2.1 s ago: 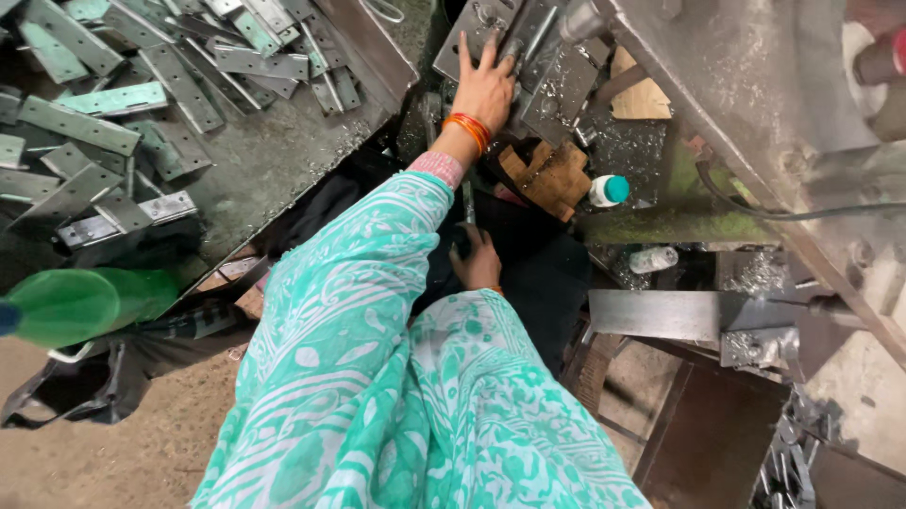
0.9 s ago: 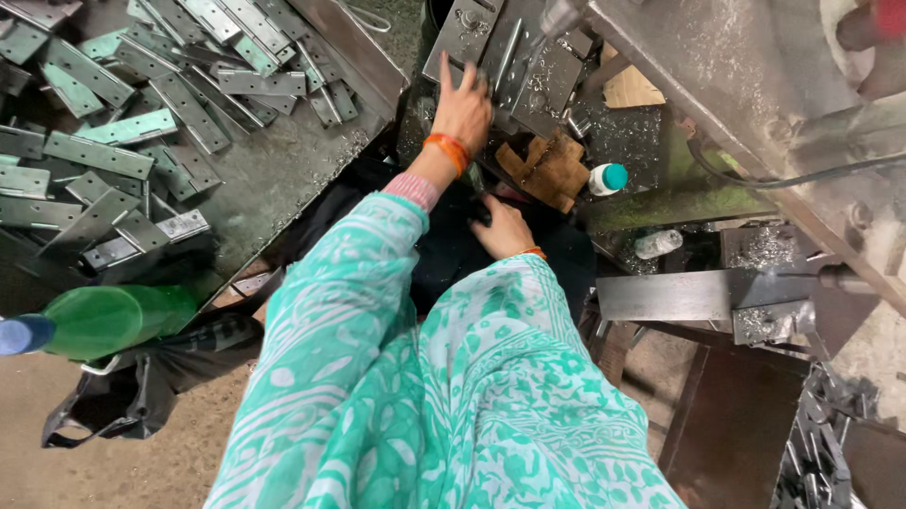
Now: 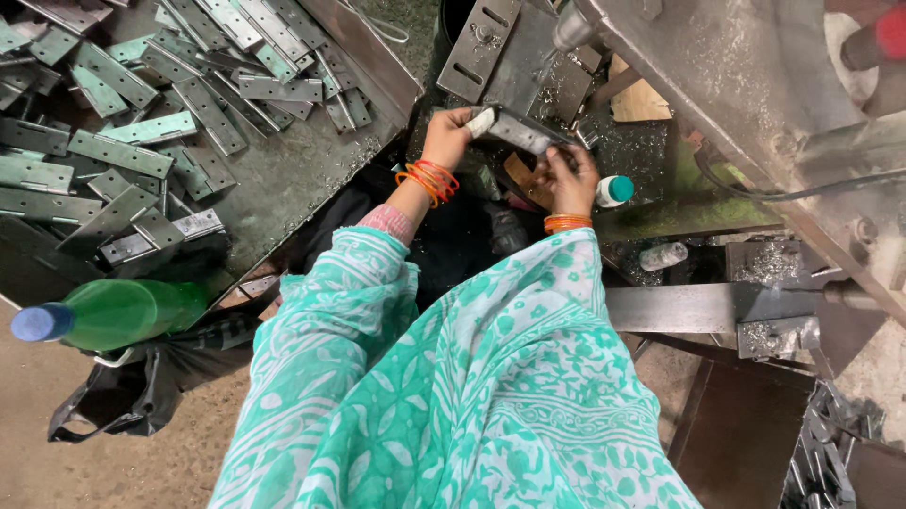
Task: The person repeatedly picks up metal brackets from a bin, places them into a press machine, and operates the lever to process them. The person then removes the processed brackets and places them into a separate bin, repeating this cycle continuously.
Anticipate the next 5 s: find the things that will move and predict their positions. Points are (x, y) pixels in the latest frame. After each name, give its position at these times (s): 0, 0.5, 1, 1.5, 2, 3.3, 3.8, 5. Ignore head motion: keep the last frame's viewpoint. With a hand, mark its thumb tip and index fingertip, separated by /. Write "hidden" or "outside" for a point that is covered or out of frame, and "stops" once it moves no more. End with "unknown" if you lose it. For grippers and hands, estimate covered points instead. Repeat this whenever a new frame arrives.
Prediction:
metal press lever with black knob: (490, 191) (490, 191) (480, 212) (487, 187) (483, 199) (483, 206) (487, 184) (482, 197)
steel hinge bracket: (521, 134) (509, 98) (513, 87) (515, 79) stops
left hand: (492, 115)/(494, 112) (481, 145)/(484, 116) (487, 118)/(490, 111) (482, 120)/(487, 113) (491, 118)/(492, 106) stops
right hand: (554, 147)/(560, 139) (500, 148)/(502, 122) (465, 244)/(474, 217) (482, 225)/(486, 197) (474, 235)/(481, 205) (476, 238)/(480, 213) (487, 224)/(490, 202) (477, 234)/(482, 206)

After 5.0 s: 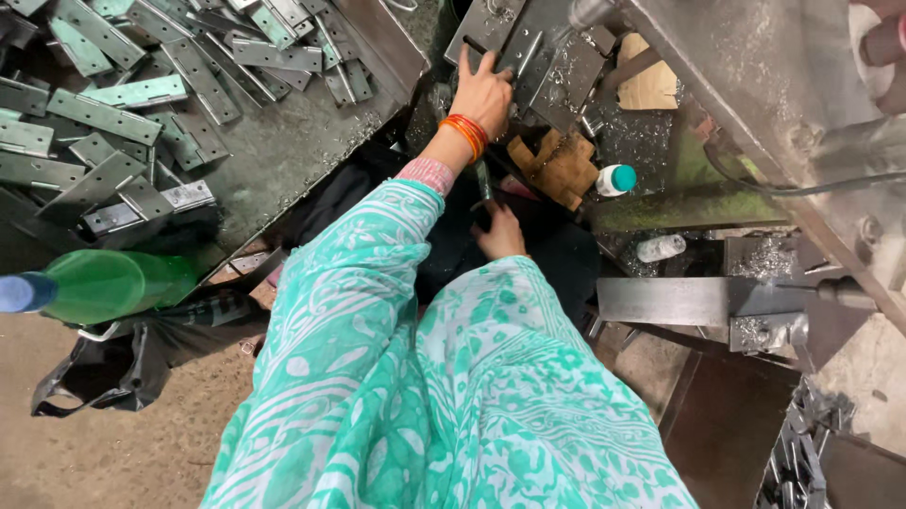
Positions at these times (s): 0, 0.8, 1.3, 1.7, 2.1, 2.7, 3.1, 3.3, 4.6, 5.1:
metal press lever with black knob: (484, 188) (489, 185) (485, 189) (489, 182) (482, 196) (477, 194) (487, 179) (482, 195) (458, 187) (465, 179)
steel hinge bracket: (527, 59) (531, 54) (537, 36) (535, 37) (537, 41) (545, 24) (543, 22) (552, 20) (540, 14) (540, 14)
left hand: (502, 106)/(499, 94) (500, 94)/(501, 91) (515, 81)/(510, 79) (515, 86)/(508, 83) (509, 85)/(507, 82) (519, 79)/(519, 69) (515, 68)/(513, 61) (520, 64)/(519, 57) (339, 137)/(320, 117) (325, 102)/(284, 92)
right hand: (477, 225)/(484, 196) (484, 226)/(492, 200) (475, 231)/(479, 207) (481, 225)/(488, 199) (469, 234)/(476, 207) (461, 237)/(465, 215) (484, 214)/(493, 189) (470, 226)/(477, 203) (463, 229)/(468, 210) (459, 226)/(464, 205)

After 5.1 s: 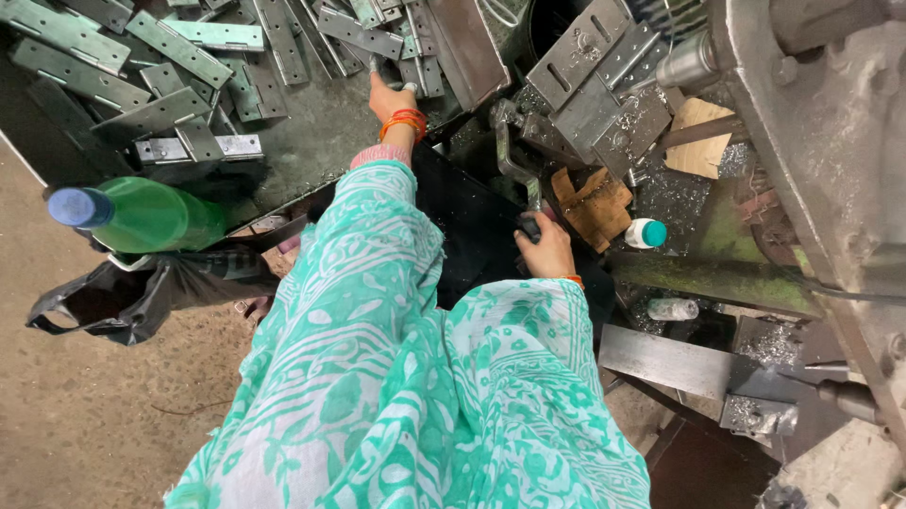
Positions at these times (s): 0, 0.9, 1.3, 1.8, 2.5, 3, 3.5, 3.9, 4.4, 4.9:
metal press lever with black knob: (532, 191) (551, 196) (559, 205) (578, 199) (562, 194) (531, 221) (525, 222) (545, 197) (535, 210) (525, 221)
steel hinge bracket: (420, 68) (582, 126) (590, 119) (599, 108) (605, 91) (604, 95) (620, 82) (624, 68) (628, 69) (632, 72)
left hand: (409, 86)/(374, 66) (562, 138)/(549, 105) (559, 165)/(568, 142) (571, 144)/(575, 134) (585, 121)/(581, 116) (590, 118)/(592, 104) (597, 113)/(592, 108) (597, 103)/(590, 96) (606, 92)/(604, 79) (608, 97)/(607, 83)
right hand: (515, 234)/(523, 215) (525, 234)/(536, 214) (528, 233)/(541, 213) (542, 234)/(557, 216) (534, 233)/(549, 212) (505, 253)/(519, 230) (495, 255)/(506, 234) (524, 234)/(539, 212) (508, 247)/(518, 225) (498, 249)/(510, 229)

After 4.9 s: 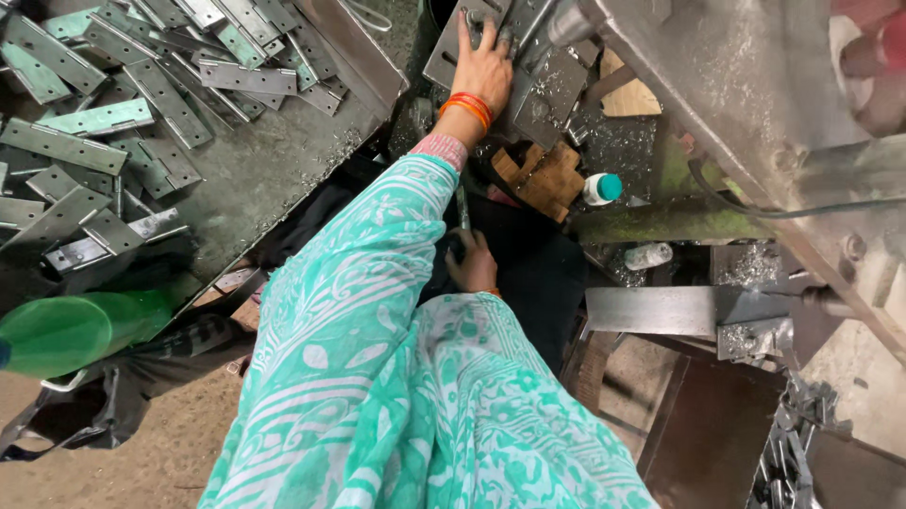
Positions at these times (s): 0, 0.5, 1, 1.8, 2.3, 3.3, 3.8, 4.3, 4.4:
metal press lever with black knob: (463, 215) (473, 195) (482, 197) (485, 182) (485, 182) (463, 211) (471, 189) (469, 202) (477, 189)
steel hinge bracket: (532, 30) (520, 33) (502, 98) (552, 97) (504, 89) (508, 59) (520, 38) (527, 36) (532, 33)
left hand: (509, 66)/(505, 52) (496, 80)/(491, 71) (474, 134)/(472, 114) (498, 84)/(509, 51) (474, 128)/(473, 110) (487, 94)/(481, 87) (499, 76)/(494, 66) (499, 89)/(493, 77) (500, 79)/(494, 71)
right hand: (449, 248)/(454, 225) (461, 230)/(467, 205) (466, 228)/(473, 209) (578, 129)/(587, 125) (491, 163)/(497, 136) (451, 250)/(462, 216) (465, 228)/(480, 200) (457, 245)/(471, 211) (469, 235)/(482, 202)

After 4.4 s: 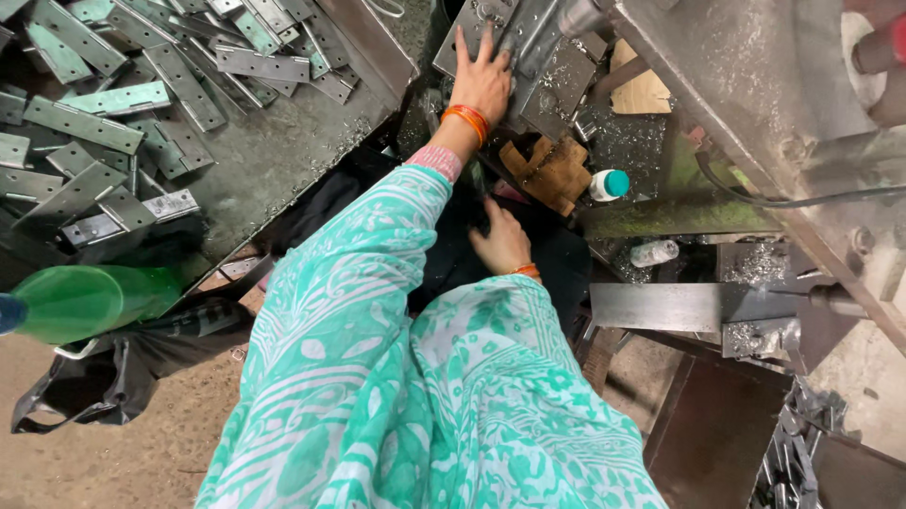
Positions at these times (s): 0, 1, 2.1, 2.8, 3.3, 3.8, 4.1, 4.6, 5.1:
metal press lever with black knob: (478, 187) (449, 191) (447, 182) (466, 166) (480, 160) (509, 164) (504, 169) (509, 183) (517, 187)
steel hinge bracket: (535, 35) (540, 15) stops
steel hinge bracket: (184, 88) (184, 88) (226, 166) (232, 170) (262, 184) (343, 178) (392, 117) (454, 105) (522, 100)
left hand: (504, 80)/(498, 72) (325, 132)/(311, 109) (237, 193)/(213, 168) (247, 179)/(199, 156) (243, 212)/(201, 165) (308, 208)/(270, 136) (353, 150)/(314, 59) (423, 106)/(417, 43) (478, 110)/(491, 73)
right hand: (471, 233)/(484, 201) (458, 228)/(466, 207) (454, 217)/(460, 196) (465, 210)/(471, 189) (474, 201)/(483, 170) (491, 194)/(494, 185) (489, 199)/(494, 189) (492, 220)/(503, 196) (495, 232)/(510, 196)

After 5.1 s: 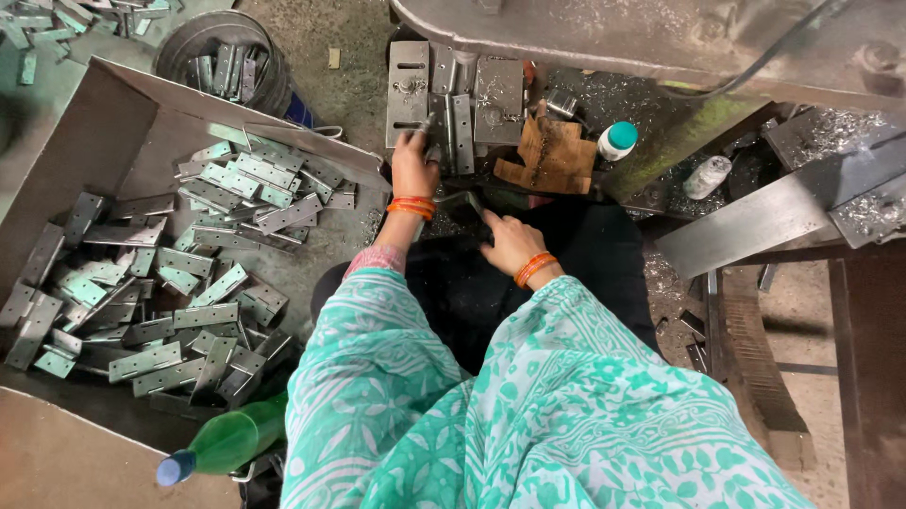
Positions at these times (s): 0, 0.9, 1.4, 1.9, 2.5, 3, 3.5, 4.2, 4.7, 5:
metal press lever with black knob: (474, 205) (486, 228) (483, 211) (478, 206) (479, 221) (482, 237) (480, 209) (485, 203) stops
steel hinge bracket: (454, 134) (460, 109) (452, 88) (450, 77) (447, 69) (452, 59) (449, 74) (450, 128) (480, 113) (449, 116)
left hand: (431, 160)/(424, 129) (448, 151)/(447, 133) (448, 125)/(444, 123) (449, 117)/(445, 115) (450, 119)/(443, 114) (451, 102)/(444, 96) (451, 115)/(444, 117) (443, 142)/(442, 132) (436, 124)/(421, 100) (459, 163)/(445, 132)
right hand: (484, 246)/(484, 211) (486, 271)/(491, 222) (487, 255)/(488, 209) (480, 243)/(482, 207) (482, 261)/(473, 230) (480, 274)/(475, 248) (486, 248)/(485, 219) (487, 207)/(496, 169) (504, 138)/(511, 117) (471, 167)/(454, 136)

